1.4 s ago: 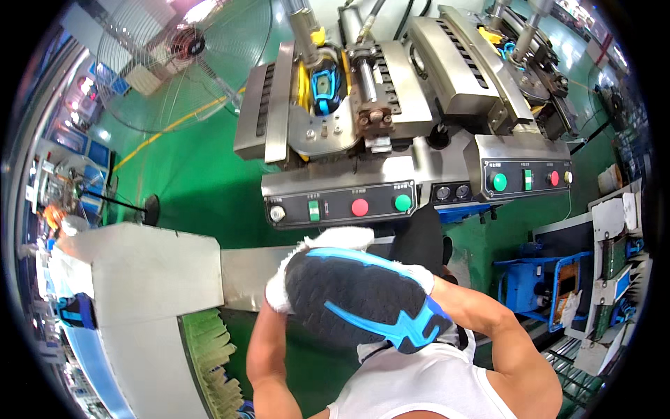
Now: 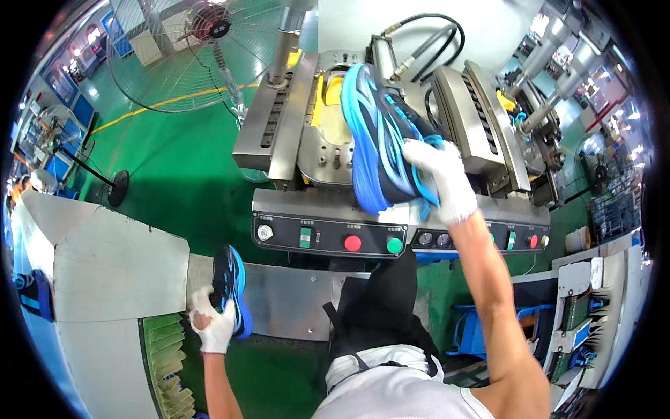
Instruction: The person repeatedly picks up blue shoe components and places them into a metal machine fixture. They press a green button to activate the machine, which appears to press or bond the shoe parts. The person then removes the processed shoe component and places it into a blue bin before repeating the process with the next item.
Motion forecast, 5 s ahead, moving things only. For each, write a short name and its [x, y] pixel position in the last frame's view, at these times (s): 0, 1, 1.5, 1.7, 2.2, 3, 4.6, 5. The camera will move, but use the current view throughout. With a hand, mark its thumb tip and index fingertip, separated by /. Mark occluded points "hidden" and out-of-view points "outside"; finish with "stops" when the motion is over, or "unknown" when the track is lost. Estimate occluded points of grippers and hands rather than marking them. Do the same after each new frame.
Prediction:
black and blue sneaker: [230, 291] [253, 307] [253, 307] [253, 307] [253, 307] [237, 293] [428, 313] [520, 349]
black and blue sneaker: [383, 141] [508, 220] [535, 273] [527, 268] [475, 215] [343, 104] [409, 123] hidden
yellow U-shaped mold pad: [335, 89] [362, 82] [364, 81] [364, 81] [366, 80] hidden hidden hidden
left hand: [230, 304]/[212, 291] [342, 98]/[342, 82] [345, 88]/[337, 83] [340, 82]/[334, 78] [300, 159]/[305, 132] [246, 315]/[233, 303] [416, 280]/[414, 285] [515, 347]/[541, 334]
right hand: [408, 149]/[402, 140] [497, 263]/[491, 253] [478, 288]/[476, 282] [474, 287]/[471, 281] [482, 271]/[481, 262] [347, 93]/[352, 92] [416, 356]/[430, 307] [514, 373]/[518, 365]

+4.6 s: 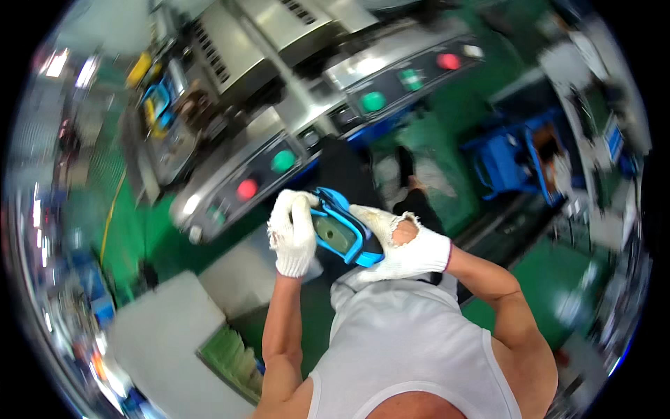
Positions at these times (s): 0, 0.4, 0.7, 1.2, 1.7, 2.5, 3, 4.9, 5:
black and blue sneaker: [340, 228] [523, 187] [596, 114] hidden hidden hidden hidden [603, 92] [603, 92]
black and blue sneaker: outside outside outside outside outside outside outside [343, 220] [341, 218]
black and blue sneaker: hidden hidden hidden hidden [316, 401] [318, 376] [284, 323] outside outside
left hand: [303, 202]/[312, 205] [505, 206]/[534, 172] [450, 210]/[467, 185] [339, 243]/[332, 235] [320, 386]/[322, 400] [324, 389]/[326, 390] [272, 330]/[269, 331] [336, 237]/[353, 220] [336, 237]/[352, 221]
right hand: [361, 278]/[352, 212] [536, 225]/[539, 207] [595, 114]/[597, 118] [558, 102]/[568, 98] [410, 150]/[413, 128] [390, 148]/[379, 124] [316, 297]/[293, 272] outside outside

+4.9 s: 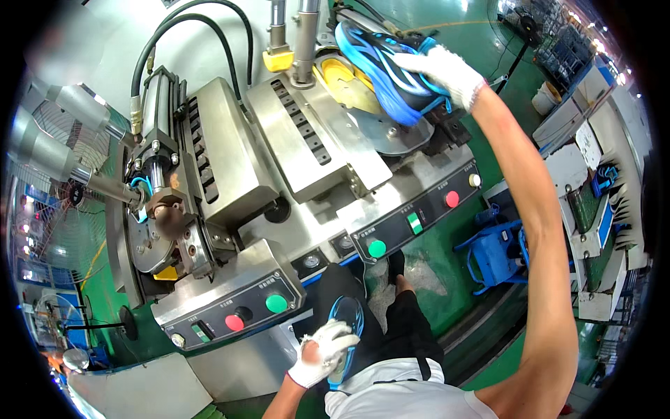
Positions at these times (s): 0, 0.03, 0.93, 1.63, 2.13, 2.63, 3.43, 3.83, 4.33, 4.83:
black and blue sneaker: [141, 196] [141, 196] [141, 196] [141, 196] [141, 196] [141, 196] [141, 196] [141, 196] [141, 196] [184, 205]
black and blue sneaker: [344, 335] [343, 333] [341, 331] [465, 317] [607, 285] hidden hidden hidden hidden hidden
black and blue sneaker: [389, 73] [381, 69] [375, 54] stops
black and blue sneaker: outside outside outside outside outside outside outside outside [276, 389] [388, 300]
left hand: [337, 352]/[355, 341] [336, 352]/[354, 341] [337, 345]/[348, 333] [479, 332]/[497, 321] [457, 357]/[475, 338] [361, 348]/[357, 335] outside outside [276, 402]/[257, 376] [183, 197]/[156, 182]
right hand: [396, 65]/[404, 62] [390, 62]/[397, 59] [356, 228]/[374, 176] [432, 358]/[467, 320] [601, 288]/[599, 293] unknown

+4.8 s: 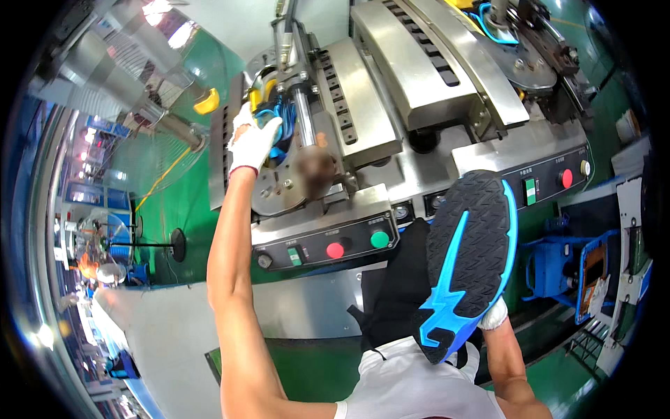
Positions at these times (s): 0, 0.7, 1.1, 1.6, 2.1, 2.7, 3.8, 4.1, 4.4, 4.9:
black and blue sneaker: [278, 131] [204, 228] [256, 322] [261, 310] [267, 320] [437, 347] hidden hidden hidden hidden
black and blue sneaker: [466, 267] [430, 260] [235, 153] [287, 119] [253, 121] stops
left hand: [279, 123]/[249, 105] [209, 239]/[183, 225] [277, 325]/[260, 320] [289, 329]/[271, 321] [283, 328]/[267, 317] [397, 298]/[398, 296] [380, 310]/[373, 297] [314, 361]/[308, 360] [304, 403]/[297, 410] outside
right hand: [481, 279]/[459, 266] [458, 298]/[462, 263] [263, 122]/[266, 114] [280, 112]/[290, 97] [311, 267]/[290, 226] [404, 361]/[423, 307] unknown

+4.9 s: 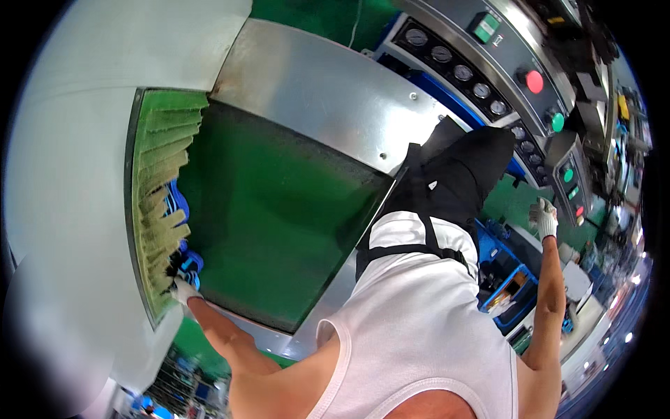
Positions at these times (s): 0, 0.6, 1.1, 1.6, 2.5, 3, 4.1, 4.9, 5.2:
black and blue sneaker: [625, 134] [625, 134] [625, 134] [625, 134] [616, 141] [545, 201] [495, 173] [545, 314] [526, 355]
black and blue sneaker: [187, 267] [209, 251] [291, 187] [540, 222] [504, 245] [611, 203] [622, 136] stops
left hand: [173, 273]/[174, 278] [197, 266]/[193, 266] [264, 189]/[256, 186] [563, 241]/[585, 229] [626, 133]/[628, 129] [538, 193]/[554, 202] [487, 188]/[501, 190] [527, 344]/[544, 349] [505, 295]/[518, 297]
right hand: [543, 201]/[539, 197] [508, 195]/[507, 189] [435, 217]/[436, 173] [530, 231]/[534, 212] [497, 272]/[488, 261] [604, 213]/[601, 209] [551, 147]/[576, 143] [512, 305]/[512, 308] [524, 353]/[517, 357]

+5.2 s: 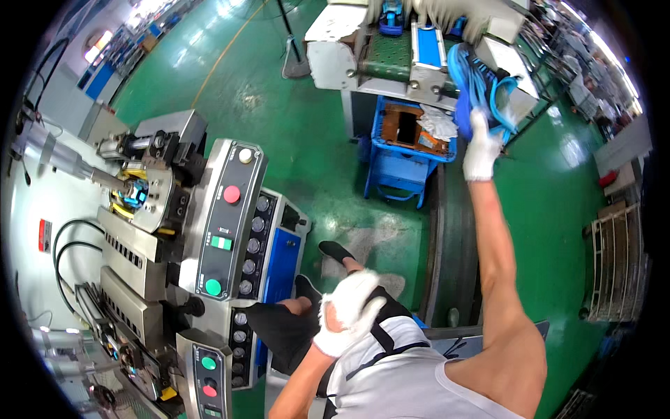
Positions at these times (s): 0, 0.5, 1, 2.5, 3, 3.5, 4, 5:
black and blue sneaker: hidden hidden hidden [134, 353] [129, 359] outside outside [267, 412]
black and blue sneaker: hidden outside outside [241, 353] [244, 340] [138, 389] [148, 329] [135, 351]
left hand: [380, 302]/[377, 281] [295, 371]/[293, 369] outside [138, 352]/[123, 352] [120, 354]/[113, 357] outside outside [261, 418]/[261, 416]
right hand: [477, 110]/[489, 105] [466, 60]/[469, 73] [354, 251]/[350, 231] [270, 330]/[262, 315] [298, 337]/[276, 305] [140, 366]/[143, 363] [139, 334]/[136, 318] [285, 395]/[248, 374]

